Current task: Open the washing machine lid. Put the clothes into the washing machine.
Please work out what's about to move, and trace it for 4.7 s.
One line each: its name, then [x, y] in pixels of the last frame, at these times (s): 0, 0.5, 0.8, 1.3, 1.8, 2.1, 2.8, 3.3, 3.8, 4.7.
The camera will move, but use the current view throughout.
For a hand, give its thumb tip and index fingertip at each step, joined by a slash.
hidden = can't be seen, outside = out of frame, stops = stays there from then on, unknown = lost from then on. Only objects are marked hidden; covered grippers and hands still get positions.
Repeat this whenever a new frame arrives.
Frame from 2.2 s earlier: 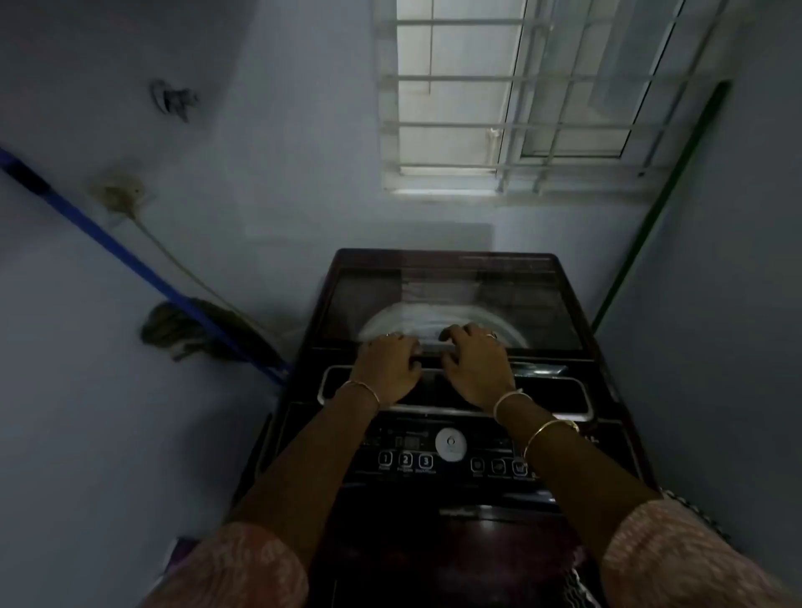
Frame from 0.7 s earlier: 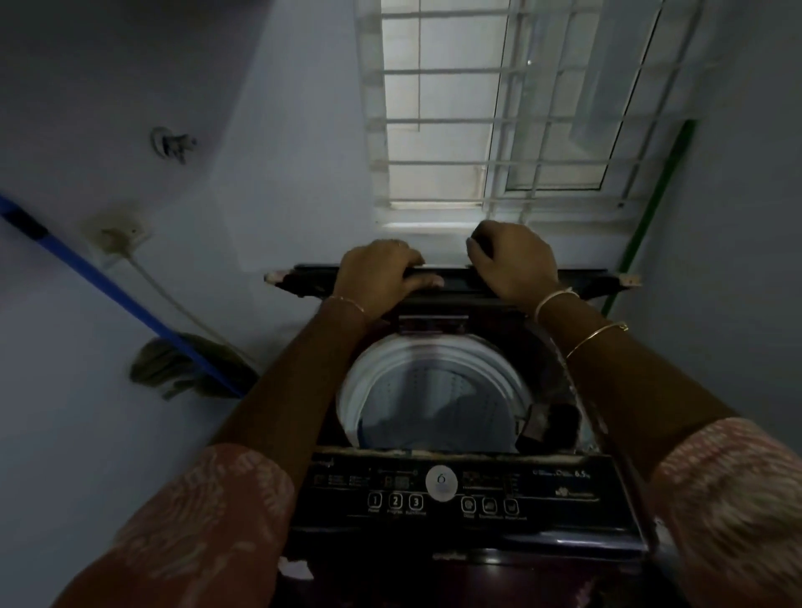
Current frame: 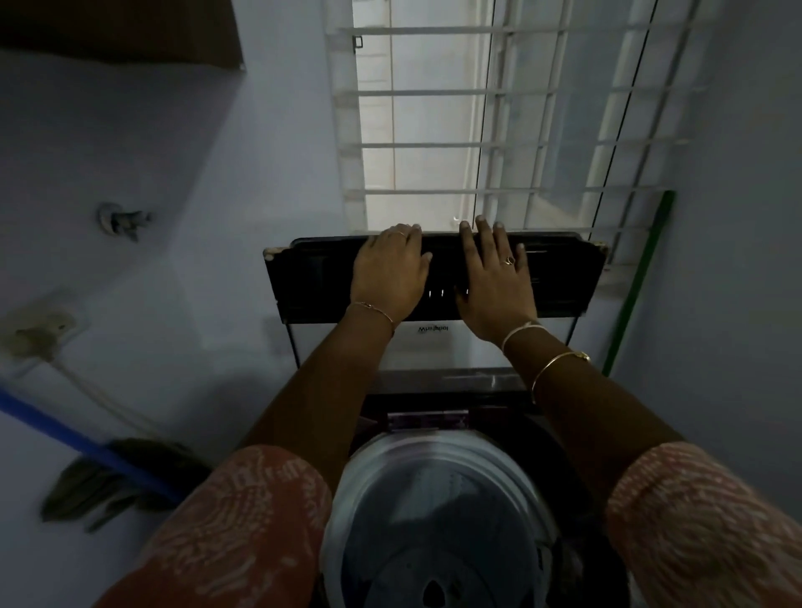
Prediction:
washing machine lid with glass panel: [435, 323] [405, 255] [399, 251] [401, 263] outside stops
left hand: [426, 250]/[414, 227] [424, 263]/[412, 215] [423, 258]/[411, 216] [425, 265]/[411, 222] [464, 364]/[444, 308] [607, 479]/[577, 403] outside outside outside outside
right hand: [456, 283]/[469, 224] [441, 275]/[455, 224] [437, 278]/[451, 223] [441, 279]/[453, 228] [505, 383]/[505, 325] [621, 509]/[625, 440] outside outside outside outside

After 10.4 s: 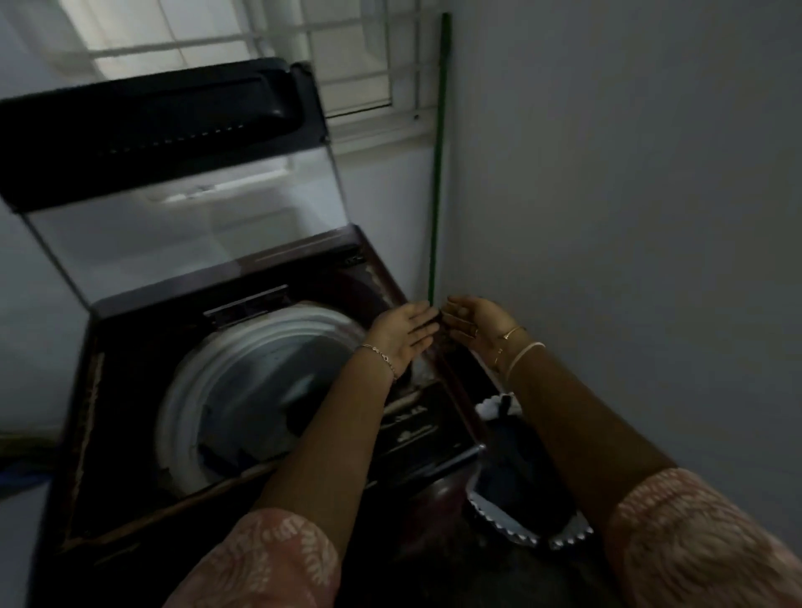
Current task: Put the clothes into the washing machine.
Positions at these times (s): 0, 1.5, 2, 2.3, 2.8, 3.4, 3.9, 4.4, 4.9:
navy striped garment: [516, 474] [515, 449] [518, 455] [536, 443] [573, 429] [619, 352] [633, 319] [642, 240] [620, 219]
left hand: [421, 306]/[434, 305] [516, 465]/[511, 462] [513, 463]/[506, 471] [532, 424]/[541, 442] [569, 373]/[569, 378] [630, 259]/[615, 268] [569, 249]/[567, 266] [651, 307]/[574, 249] [562, 238]/[560, 256]
right hand: [453, 300]/[445, 300] [532, 475]/[529, 478] [522, 468]/[535, 466] [532, 453]/[527, 451] [602, 420]/[588, 414] [581, 398]/[588, 381] [658, 279]/[643, 274] [703, 140]/[682, 131] [738, 99]/[709, 100]

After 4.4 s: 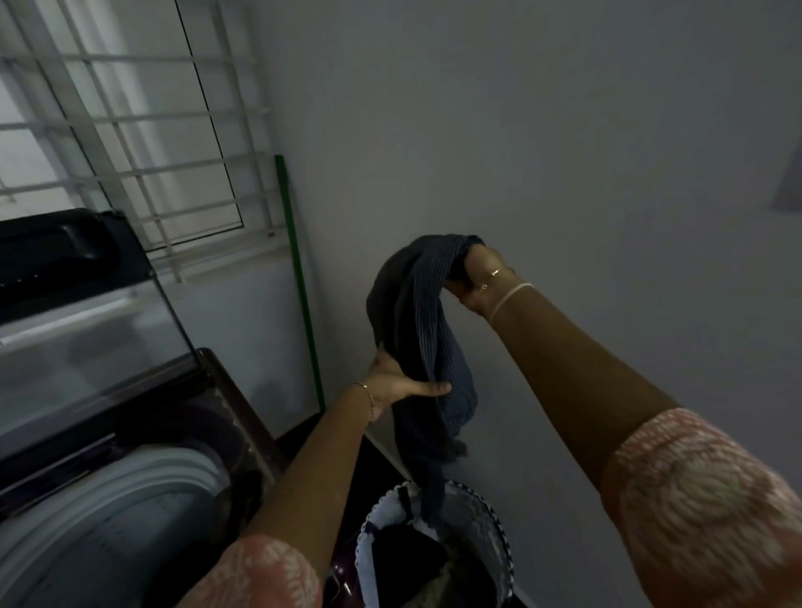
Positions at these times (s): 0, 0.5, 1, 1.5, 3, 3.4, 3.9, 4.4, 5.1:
navy striped garment: [420, 338] [405, 323] [384, 329] [389, 334] [453, 327] [423, 300] [362, 294] [262, 340] [15, 506]
left hand: [454, 387]/[402, 341] [387, 335]/[394, 349] [344, 300]/[371, 304] [363, 279]/[388, 278] [357, 303]/[355, 308] [379, 238]/[384, 238] [374, 247]/[395, 264] [241, 317]/[268, 310] outside/[60, 459]
right hand: [452, 254]/[440, 248] [462, 226]/[450, 226] [439, 343]/[458, 294] [390, 338]/[415, 265] [462, 306]/[471, 282] [442, 296]/[450, 269] [373, 302]/[373, 249] [317, 373]/[366, 351] [133, 408]/[80, 439]

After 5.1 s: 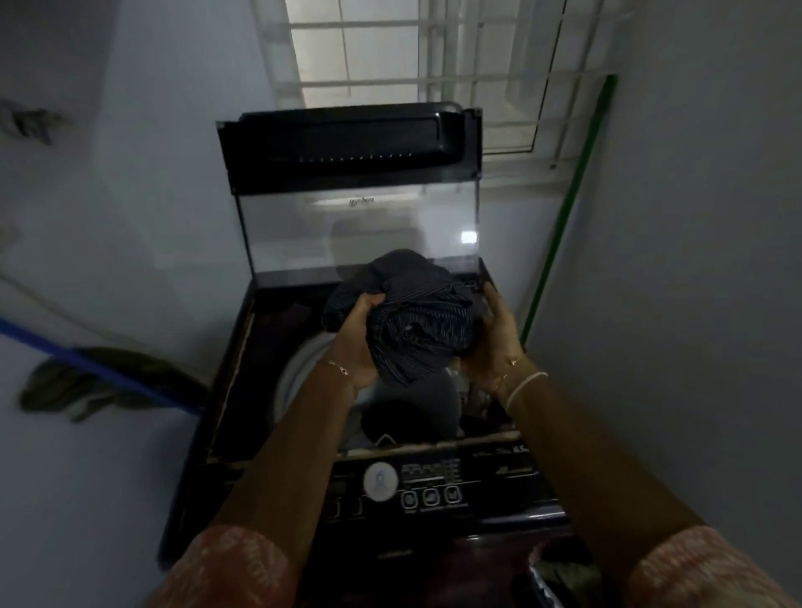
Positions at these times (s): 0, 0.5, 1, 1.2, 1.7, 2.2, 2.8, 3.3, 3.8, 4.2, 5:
navy striped garment: [414, 320] [374, 375] [366, 408] [391, 419] [391, 419] hidden hidden hidden hidden hidden hidden
beige trousers: [574, 582] [574, 582] [574, 582] [574, 582] [574, 582] [574, 582] [574, 582] [614, 580] [603, 582] [624, 578] [725, 502]
left hand: [392, 298]/[420, 299] [369, 356]/[376, 368] [342, 360]/[349, 377] [368, 355]/[378, 358] [570, 362]/[587, 370] [689, 482]/[704, 499] [619, 558]/[608, 566] [595, 579]/[580, 572] [583, 577]/[579, 562] [600, 572]/[604, 558] [740, 507]/[719, 486]
right hand: [483, 285]/[440, 291] [386, 369]/[397, 356] [379, 376]/[382, 384] [415, 359]/[411, 355] [636, 391]/[629, 383] [747, 544]/[750, 548] outside/[713, 602] [670, 598]/[672, 593] [665, 593]/[665, 587] [665, 599]/[667, 588] [681, 524]/[738, 493]

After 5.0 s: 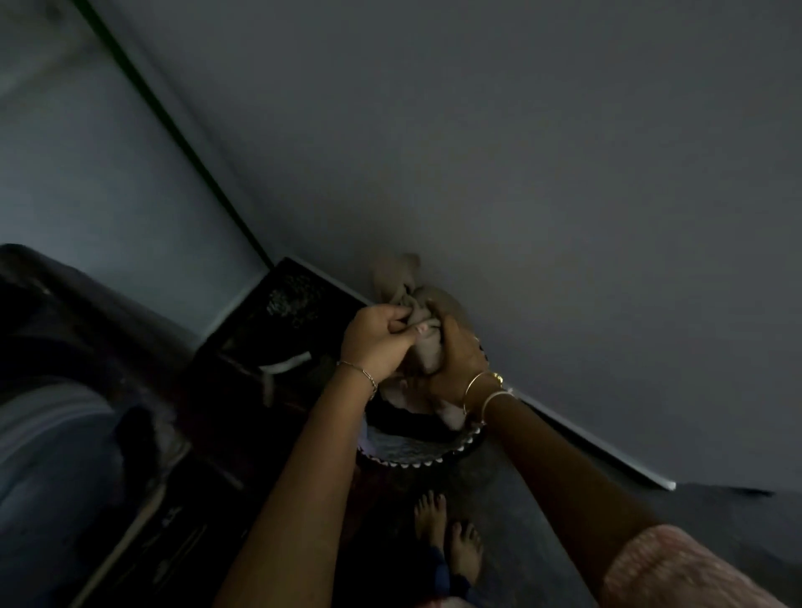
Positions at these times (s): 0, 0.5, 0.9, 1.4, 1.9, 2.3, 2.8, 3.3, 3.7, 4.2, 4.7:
beige trousers: [420, 332] [385, 304] [375, 229] [362, 103] [359, 66] [339, 73] [335, 72] [327, 58] [293, 3] [307, 26] [267, 51]
left hand: [429, 330]/[415, 316] [381, 203]/[363, 183] [364, 234]/[282, 17] [337, 199]/[242, 22] [342, 79]/outside outside outside outside outside [158, 53]/[205, 74] [347, 164]/[220, 77]
right hand: [404, 382]/[432, 306] [397, 281]/[398, 239] [350, 115]/[379, 71] outside outside outside [245, 94]/outside [333, 200]/[417, 154] outside/[315, 5] outside outside

